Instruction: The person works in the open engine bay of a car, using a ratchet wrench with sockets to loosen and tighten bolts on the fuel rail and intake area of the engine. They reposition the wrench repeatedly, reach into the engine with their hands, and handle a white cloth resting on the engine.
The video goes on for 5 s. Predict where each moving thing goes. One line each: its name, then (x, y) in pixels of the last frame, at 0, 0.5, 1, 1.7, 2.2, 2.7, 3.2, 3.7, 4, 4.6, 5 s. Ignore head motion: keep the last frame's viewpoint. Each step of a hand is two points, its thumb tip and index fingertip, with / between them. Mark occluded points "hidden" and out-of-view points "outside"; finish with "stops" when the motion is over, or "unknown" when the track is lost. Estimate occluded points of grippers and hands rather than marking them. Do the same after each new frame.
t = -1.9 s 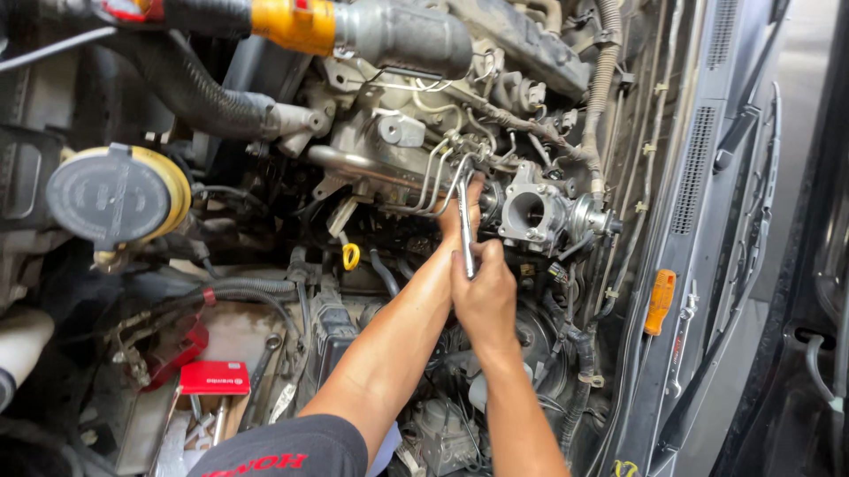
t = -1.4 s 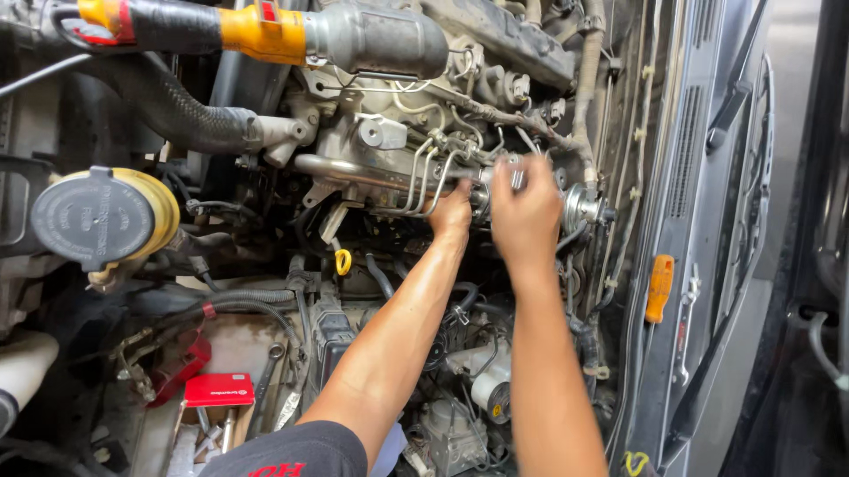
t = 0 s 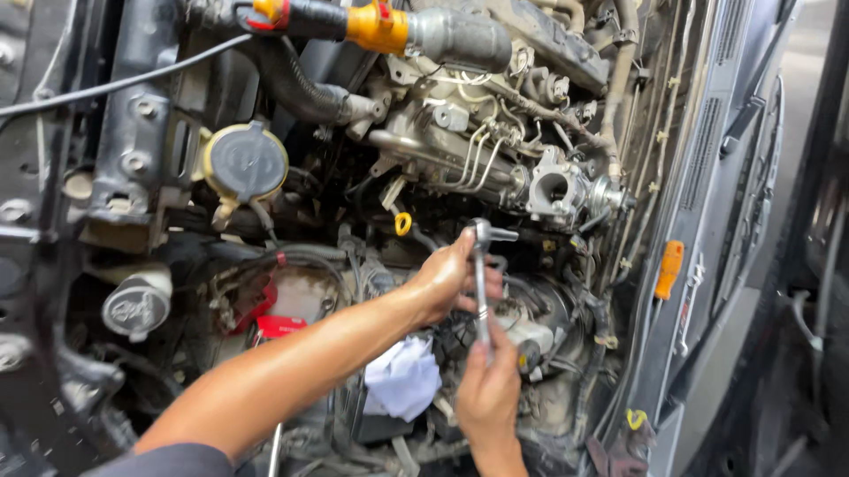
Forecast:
chrome ratchet wrench: (482, 285) (436, 314) (431, 278) (384, 263) (382, 271) (381, 257) (379, 253) (393, 250) (393, 252) (399, 247) (424, 234)
left hand: (461, 234)/(483, 258) (435, 306)/(428, 322) (421, 265)/(411, 281) (402, 331)/(386, 301) (413, 323)/(405, 301) (416, 295)/(410, 278) (413, 294)/(408, 276) (429, 279)/(421, 267) (428, 279)/(419, 269) (439, 260)/(426, 260) (434, 256)/(431, 231)
right hand: (480, 342)/(493, 316) (437, 328)/(443, 293) (445, 293)/(446, 284) (536, 177)/(534, 176) (524, 178)/(514, 167) (524, 150)/(525, 166) (542, 172)/(528, 163) (532, 178)/(528, 169) (533, 177)/(526, 164) (525, 174)/(523, 167) (525, 225)/(518, 217)

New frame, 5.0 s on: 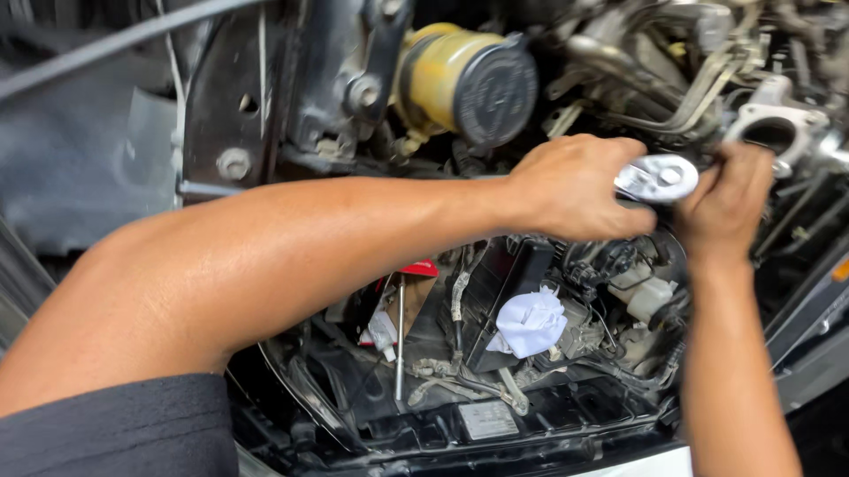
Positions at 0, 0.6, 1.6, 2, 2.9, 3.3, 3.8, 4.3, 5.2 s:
chrome ratchet wrench: (624, 183) (515, 179) (518, 191) (517, 171) (531, 184) (531, 194) (544, 208) (543, 244) (541, 258)
long steel socket extension bar: (401, 338) (399, 337) (471, 387) (537, 251) (537, 240) (541, 241) (574, 260) (624, 312) (625, 336)
left hand: (645, 218)/(625, 177) (578, 177)/(551, 188) (567, 212)/(539, 202) (574, 178)/(547, 173) (590, 166)/(573, 184) (578, 195)/(568, 195) (607, 220)/(581, 228) (581, 279)/(565, 271) (601, 305)/(563, 300)
right hand: (711, 171)/(708, 161) (401, 301)/(405, 297) (448, 353)/(451, 366) (495, 233)/(505, 227) (385, 281)/(394, 278) (388, 286)/(393, 278) (399, 293)/(405, 278) (663, 318)/(646, 305) (657, 310)/(664, 291)

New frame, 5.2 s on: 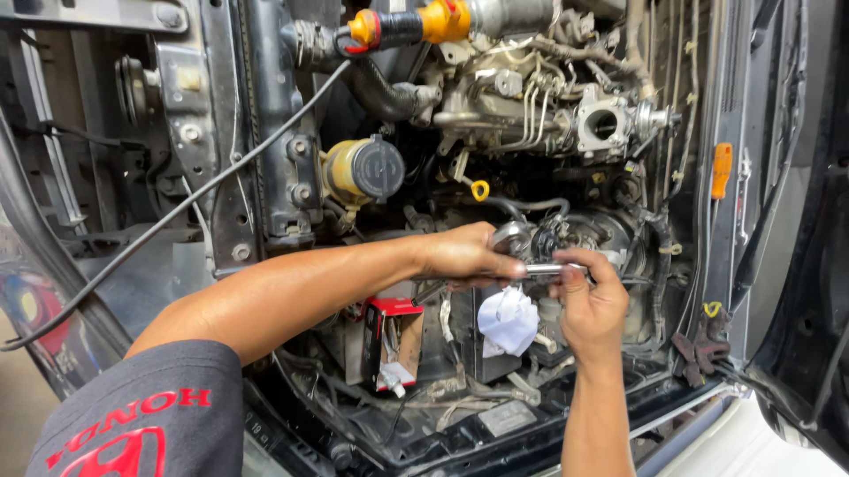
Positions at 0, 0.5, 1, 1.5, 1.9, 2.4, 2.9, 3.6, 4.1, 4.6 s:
chrome ratchet wrench: (471, 261) (458, 226) (459, 226) (459, 226) (463, 231) (465, 236) (470, 251) (430, 196) (429, 217) (431, 224)
long steel socket extension bar: (497, 273) (451, 213) (445, 206) (447, 202) (540, 259) (577, 268) (574, 229) (518, 143) (493, 120) (484, 144)
small steel socket: (570, 270) (457, 294) (458, 294) (457, 288) hidden hidden hidden (568, 128) (532, 93) (516, 123)
left hand: (522, 276)/(502, 286) (467, 189)/(453, 212) (457, 176)/(444, 205) (461, 181)/(448, 211) (478, 188)/(489, 223) (492, 189)/(485, 226) (485, 189)/(496, 229) (451, 162)/(451, 164) (431, 161)/(426, 160) (431, 175)/(428, 176)
right hand: (562, 265)/(564, 251) (458, 308)/(466, 287) (464, 297)/(456, 284) (456, 289)/(454, 283) (553, 323)/(549, 314) (610, 300)/(616, 288) (622, 245)/(625, 235) (509, 197)/(525, 176) (445, 247)/(440, 222) (439, 244)/(435, 234)

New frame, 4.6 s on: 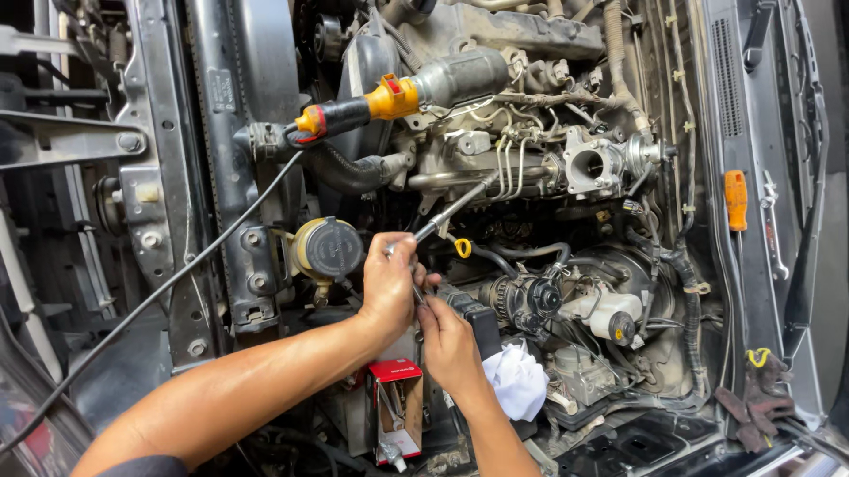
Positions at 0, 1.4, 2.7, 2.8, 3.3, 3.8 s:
chrome ratchet wrench: (415, 288) (443, 229) (441, 215) (438, 217) (452, 202) (459, 137)
long steel socket extension bar: (462, 203) (495, 170) (497, 157) (499, 159) (495, 165) hidden
left hand: (410, 238)/(409, 239) (441, 159)/(441, 173) (418, 149)/(450, 160) (420, 153)/(448, 160) (416, 156)/(451, 168) (417, 155)/(457, 176)
right hand: (423, 308)/(422, 296) (444, 260)/(452, 238) (450, 239)/(465, 242) (446, 247)/(461, 249) (465, 205)/(473, 210) (479, 110)/(492, 115)

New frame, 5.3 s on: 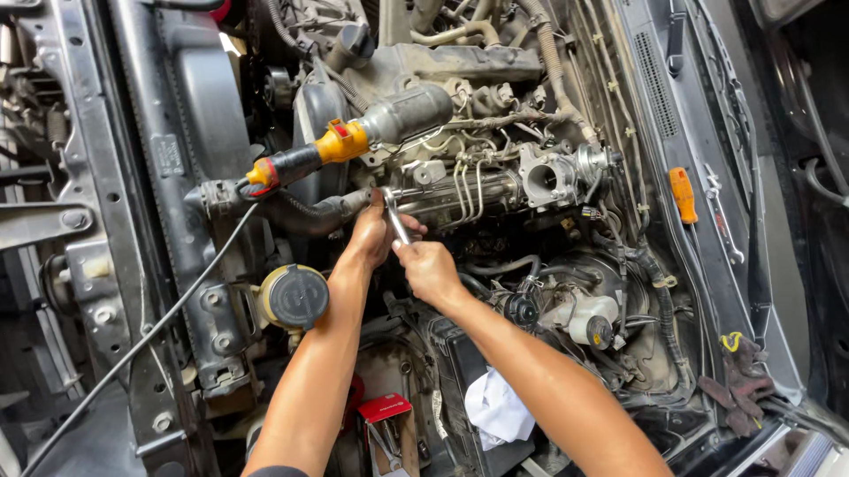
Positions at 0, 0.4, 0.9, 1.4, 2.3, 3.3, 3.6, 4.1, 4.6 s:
chrome ratchet wrench: (402, 232) (403, 228) (410, 225) (404, 231) (406, 218) (402, 229) (402, 228) (412, 217) (402, 222)
left hand: (371, 183)/(414, 217) (375, 181)/(417, 208) (382, 184)/(408, 201) (377, 188)/(408, 203) (379, 181)/(415, 197) (377, 185)/(404, 215) (377, 184)/(405, 215) (379, 181)/(414, 204) (375, 188)/(411, 198)
right hand: (398, 240)/(407, 267) (399, 227)/(406, 246) (400, 232)/(405, 252) (402, 237)/(411, 261) (401, 232)/(403, 246) (401, 237)/(411, 266) (401, 238)/(407, 266) (415, 223)/(419, 236) (397, 228)/(404, 253)

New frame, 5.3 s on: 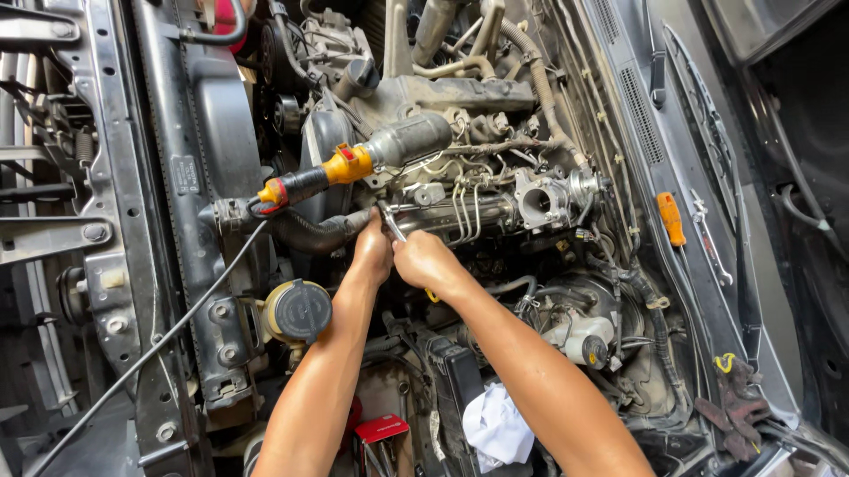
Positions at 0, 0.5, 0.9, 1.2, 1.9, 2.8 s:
chrome ratchet wrench: (398, 235) (375, 294) (396, 291) (401, 294) (404, 276) (386, 290)
long steel socket extension bar: (440, 205) (427, 232) (456, 240) (458, 241) (451, 238) (444, 241)
left hand: (373, 202)/(407, 211) (338, 240)/(385, 238) (369, 242)/(409, 243) (374, 246)/(413, 246) (376, 233)/(402, 246) (378, 250)/(373, 261)
right hand: (394, 241)/(406, 256) (374, 313)/(390, 326) (395, 311)/(408, 324) (402, 310)/(417, 323) (411, 285)/(422, 291) (395, 306)/(405, 311)

